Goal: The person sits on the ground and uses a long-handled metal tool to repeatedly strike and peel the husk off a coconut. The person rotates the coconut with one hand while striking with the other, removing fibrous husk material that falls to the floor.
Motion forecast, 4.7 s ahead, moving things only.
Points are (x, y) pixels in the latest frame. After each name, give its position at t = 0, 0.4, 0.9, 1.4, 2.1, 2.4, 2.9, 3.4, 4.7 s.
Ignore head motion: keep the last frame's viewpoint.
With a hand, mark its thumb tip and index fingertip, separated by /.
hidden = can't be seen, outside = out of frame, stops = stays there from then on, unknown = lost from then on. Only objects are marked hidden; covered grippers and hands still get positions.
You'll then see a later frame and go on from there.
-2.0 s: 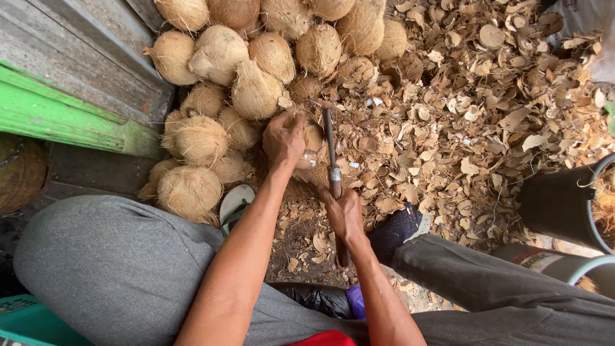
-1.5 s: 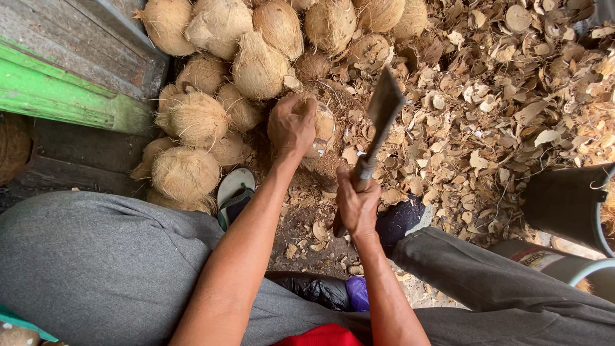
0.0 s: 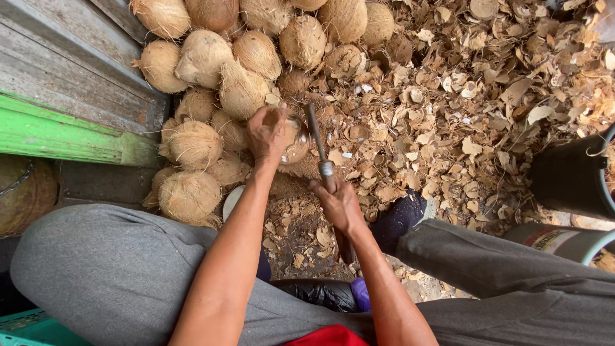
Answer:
wooden-handled metal cleaver: (326, 168) (321, 165) (337, 159) (336, 160) (324, 162) (323, 166) (320, 170) (337, 167) (341, 162)
left hand: (286, 107)/(282, 120) (283, 101)/(283, 117) (285, 103)/(284, 119) (286, 108)/(284, 122) (279, 114)/(269, 113) (283, 114)/(274, 116) (286, 110)/(274, 113) (286, 114)/(270, 117) (286, 107)/(290, 121)
right hand: (318, 179)/(331, 196) (311, 178)/(321, 195) (317, 177)/(324, 192) (320, 174)/(328, 191) (315, 178)/(324, 191) (310, 182)/(314, 195) (312, 189)/(313, 198) (319, 175)/(327, 192) (323, 172)/(333, 192)

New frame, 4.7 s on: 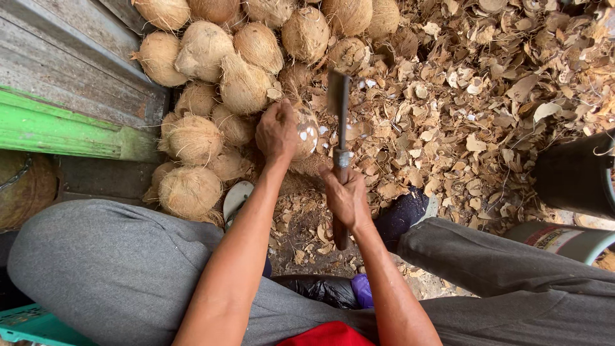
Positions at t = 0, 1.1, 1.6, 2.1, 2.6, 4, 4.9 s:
wooden-handled metal cleaver: (341, 158) (340, 158) (328, 163) (342, 162) (334, 159) (325, 156) (362, 144)
left hand: (285, 101)/(289, 116) (284, 107)/(287, 117) (282, 106)/(287, 114) (285, 108)/(287, 113) (269, 109)/(274, 115) (283, 111)/(282, 106) (289, 112)/(284, 109)
right hand: (323, 168)/(333, 188) (317, 174)/(322, 187) (317, 173)/(323, 188) (320, 173)/(325, 189) (320, 174)/(329, 187) (313, 182)/(319, 192) (332, 158)/(336, 176)

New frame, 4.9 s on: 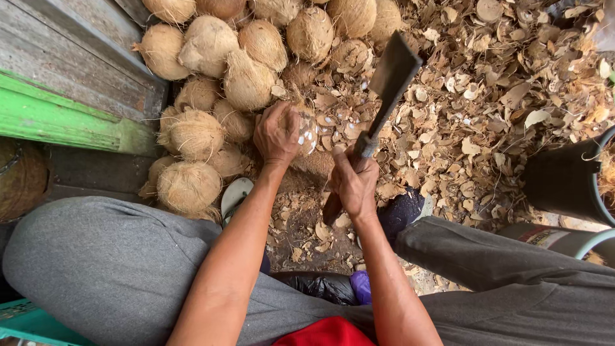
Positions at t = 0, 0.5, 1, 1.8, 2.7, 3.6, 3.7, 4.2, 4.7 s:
wooden-handled metal cleaver: (365, 145) (344, 155) (324, 167) (341, 160) (343, 156) (347, 159) (338, 166) (339, 168) (332, 168)
left hand: (291, 111)/(286, 108) (300, 115)/(285, 112) (288, 107)/(271, 114) (283, 103)/(275, 115) (278, 101)/(277, 106) (291, 103)/(280, 107) (298, 104)/(288, 107) (297, 107)/(286, 103) (286, 107)/(271, 107)
right hand: (334, 158)/(338, 176) (327, 175)/(331, 186) (315, 181)/(318, 194) (328, 174)/(334, 187) (333, 177)/(331, 184) (330, 174)/(338, 190) (326, 178)/(333, 192) (323, 182)/(331, 196) (321, 184)/(325, 189)

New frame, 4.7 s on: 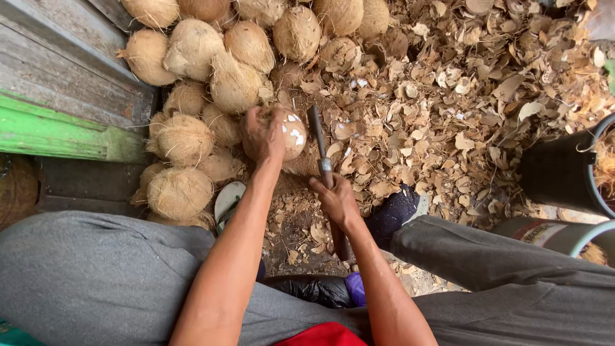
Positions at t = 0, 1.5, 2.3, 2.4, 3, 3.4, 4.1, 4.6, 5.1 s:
wooden-handled metal cleaver: (325, 164) (371, 132) (334, 146) (338, 153) (331, 153) (330, 147) (335, 161) (327, 157) (320, 157)
left hand: (276, 104)/(261, 104) (278, 100)/(274, 103) (273, 106)/(269, 96) (272, 106)/(270, 98) (274, 106)/(273, 99) (276, 107)/(278, 102) (275, 106)/(276, 99) (274, 109)/(272, 101) (274, 110)/(264, 105)
right hand: (314, 181)/(318, 186) (347, 154)/(348, 161) (317, 167)/(323, 182) (316, 165)/(322, 182) (313, 166)/(322, 185) (313, 168)/(319, 181) (320, 172)/(326, 183) (311, 171)/(321, 188) (309, 180)/(316, 187)

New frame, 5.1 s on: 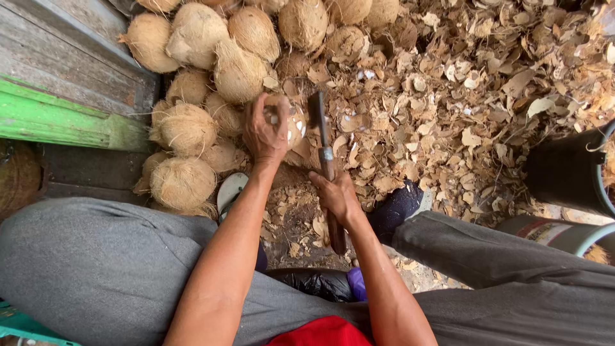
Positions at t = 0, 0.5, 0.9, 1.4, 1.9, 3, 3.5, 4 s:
wooden-handled metal cleaver: (327, 154) (315, 156) (364, 146) (334, 154) (326, 156) (327, 156) (330, 147) (326, 156)
left hand: (282, 105)/(271, 99) (295, 112)/(269, 100) (303, 111)/(277, 93) (288, 100)/(275, 98) (297, 105)/(278, 98) (288, 99)/(284, 101) (285, 101)/(284, 102) (287, 98)/(283, 96)
right hand: (315, 176)/(321, 184) (307, 184)/(309, 187) (342, 162)/(344, 175) (318, 170)/(323, 186) (315, 177)/(322, 190) (315, 170)/(328, 188) (320, 161)/(327, 178) (316, 166)/(325, 183)

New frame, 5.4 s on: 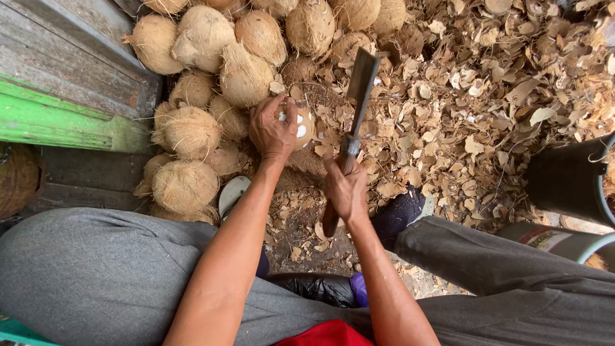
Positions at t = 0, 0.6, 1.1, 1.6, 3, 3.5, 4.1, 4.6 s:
partly shelled coconut: (285, 124) (294, 132) (293, 129) (292, 128) (291, 135) (288, 133) (292, 134) (293, 133)
wooden-handled metal cleaver: (351, 146) (355, 148) (350, 159) (336, 162) (346, 157) (343, 160) (341, 160) (350, 158)
left hand: (289, 102)/(283, 102) (302, 114)/(290, 114) (288, 107)/(291, 121) (309, 111)/(289, 107) (293, 107)/(285, 110) (295, 113)/(287, 115) (297, 108)/(298, 121) (299, 111)/(297, 121)
right hand: (324, 166)/(326, 180) (336, 169)/(340, 178) (329, 178)/(331, 195) (320, 186)/(329, 200) (327, 181)/(331, 192) (330, 180)/(336, 191) (326, 176)/(334, 194) (330, 173)/(340, 192)

